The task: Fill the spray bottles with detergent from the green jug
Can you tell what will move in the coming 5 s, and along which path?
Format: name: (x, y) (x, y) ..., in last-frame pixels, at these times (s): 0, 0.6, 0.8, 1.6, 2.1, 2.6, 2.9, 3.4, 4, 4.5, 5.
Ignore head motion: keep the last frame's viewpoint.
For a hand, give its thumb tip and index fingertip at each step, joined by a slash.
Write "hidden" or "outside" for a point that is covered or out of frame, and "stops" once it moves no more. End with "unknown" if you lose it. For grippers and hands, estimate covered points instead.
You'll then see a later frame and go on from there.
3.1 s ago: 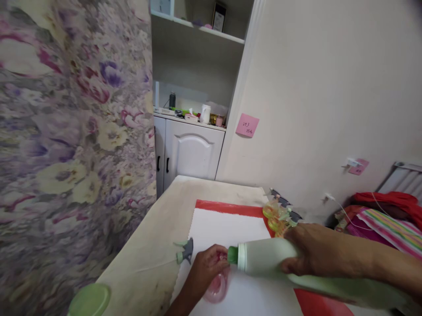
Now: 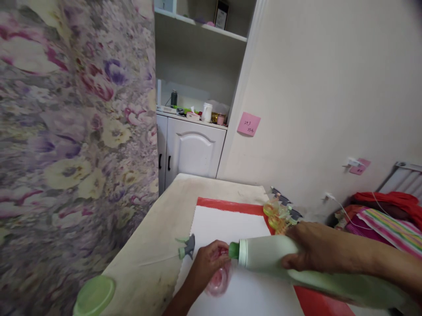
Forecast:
pale green detergent jug: (311, 267) (297, 267) (264, 234) (232, 211) stops
pink translucent spray bottle: (218, 276) (218, 277) (219, 276) (220, 266) (243, 275) (238, 279) (238, 281) (237, 280) (238, 279) (240, 280) (242, 281)
gray and green trigger spray head: (188, 247) (188, 247) (188, 247) (188, 247) (188, 247) (188, 247) (188, 247) (193, 243) (243, 225) (248, 244) (250, 248)
left hand: (229, 258)/(230, 253) (228, 261)/(231, 252) (227, 263)/(231, 251) (227, 260)/(229, 250) (246, 260)/(247, 250) (231, 261)/(234, 255) (184, 266)/(184, 253) (190, 252)/(191, 244) (256, 238)/(244, 223) (260, 255)/(252, 246) (261, 261)/(253, 247)
right hand: (287, 262)/(294, 255) (294, 249)/(302, 261) (274, 218)/(286, 235) (243, 220)/(247, 216) (256, 288)/(252, 263) (252, 304)/(244, 261) (245, 304)/(241, 260) (246, 302)/(241, 258) (248, 302)/(242, 258) (248, 301)/(242, 257) (244, 300)/(242, 256)

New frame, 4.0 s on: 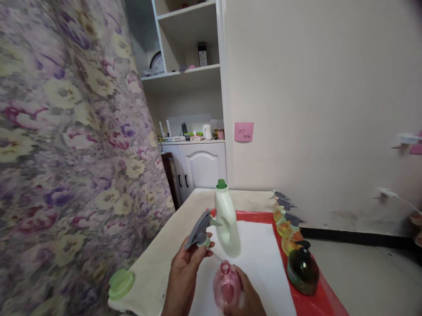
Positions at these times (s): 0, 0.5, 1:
gray and green trigger spray head: (200, 233) (220, 252) (224, 255)
left hand: (204, 244)/(204, 231) (226, 262)/(224, 253) (229, 268)/(228, 255)

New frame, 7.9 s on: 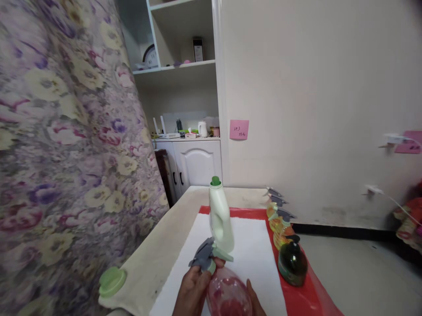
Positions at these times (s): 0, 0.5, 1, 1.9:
gray and green trigger spray head: (206, 255) (206, 253) (212, 254) (222, 258)
left hand: (209, 269)/(216, 264) (210, 266)/(215, 257) (218, 267)/(222, 258) (226, 279)/(229, 262)

